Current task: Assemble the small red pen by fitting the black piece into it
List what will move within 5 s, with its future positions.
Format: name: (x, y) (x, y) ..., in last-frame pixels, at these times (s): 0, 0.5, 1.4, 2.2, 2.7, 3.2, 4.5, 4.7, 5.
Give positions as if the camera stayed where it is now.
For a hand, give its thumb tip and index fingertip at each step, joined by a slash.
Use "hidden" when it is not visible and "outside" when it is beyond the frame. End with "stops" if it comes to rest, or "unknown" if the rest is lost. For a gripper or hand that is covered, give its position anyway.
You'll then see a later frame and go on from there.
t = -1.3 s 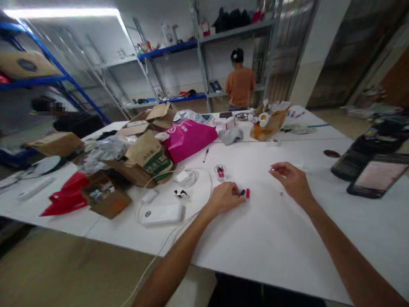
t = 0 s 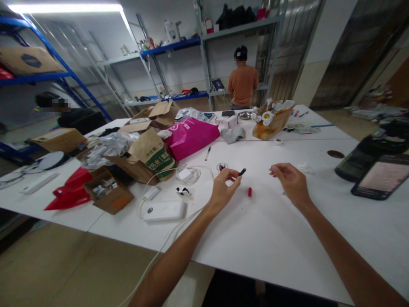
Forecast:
small black pen piece: (242, 172) (249, 179) (249, 180) (251, 182) (251, 183) (251, 184) (218, 161) (221, 162) (225, 165)
small silver pen tip: (272, 173) (256, 178) (255, 180) hidden hidden hidden (217, 157) (221, 158) (225, 160)
left hand: (241, 177)/(239, 176) (246, 181)/(246, 180) (246, 181)/(247, 179) (246, 183)/(249, 182) (246, 185)/(248, 183) (247, 186)/(251, 183) (222, 164)/(221, 164) (223, 167)/(222, 164) (225, 168)/(226, 167)
right hand: (272, 168)/(273, 168) (257, 182)/(257, 178) (256, 184)/(254, 180) (257, 181)/(256, 192) (257, 183)/(260, 192) (257, 185)/(261, 192) (269, 181)/(271, 178) (275, 199)/(274, 187) (277, 196)/(280, 195)

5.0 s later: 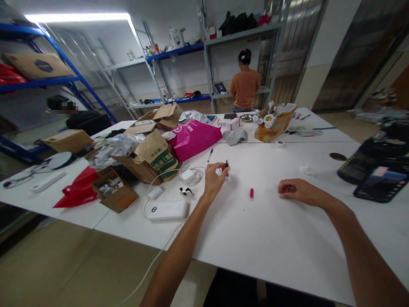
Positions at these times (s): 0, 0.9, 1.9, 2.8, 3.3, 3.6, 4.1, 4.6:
small red pen piece: (251, 194) (253, 193) (253, 182) (253, 183) stops
small silver pen tip: (283, 194) hidden (259, 182) (260, 182) hidden hidden hidden hidden
left hand: (227, 169)/(228, 168) (255, 195)/(249, 195) (250, 184)/(252, 182) (250, 184)/(252, 183) (251, 186)/(254, 185) (249, 185)/(253, 183) stops
right hand: (278, 197)/(281, 196) (268, 178)/(271, 175) (259, 186)/(258, 182) (258, 187)/(257, 183) (259, 185)/(261, 194) (258, 186)/(257, 188) (258, 186)/(257, 188) (259, 184)/(261, 193)

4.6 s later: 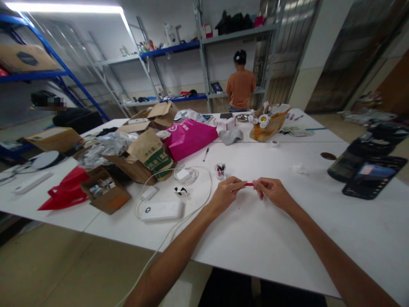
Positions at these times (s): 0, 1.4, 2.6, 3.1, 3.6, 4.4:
right hand: (254, 183)/(256, 192) (253, 182)/(255, 189) (254, 181)/(253, 179) (255, 183)/(253, 183) (253, 184)/(251, 186) (254, 183)/(254, 191)

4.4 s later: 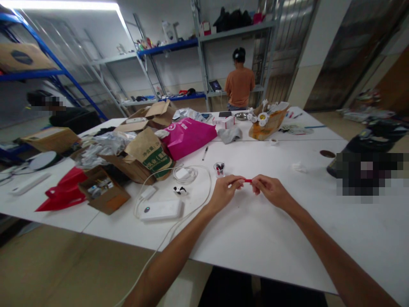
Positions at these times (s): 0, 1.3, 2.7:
small red pen piece: (247, 181) (246, 182) (228, 165)
small silver pen tip: hidden (253, 182) (232, 161)
left hand: (245, 180)/(247, 182) (244, 178)/(244, 187) (229, 167)/(230, 165)
right hand: (253, 181)/(254, 189) (252, 185)/(249, 183) (270, 167)/(260, 177)

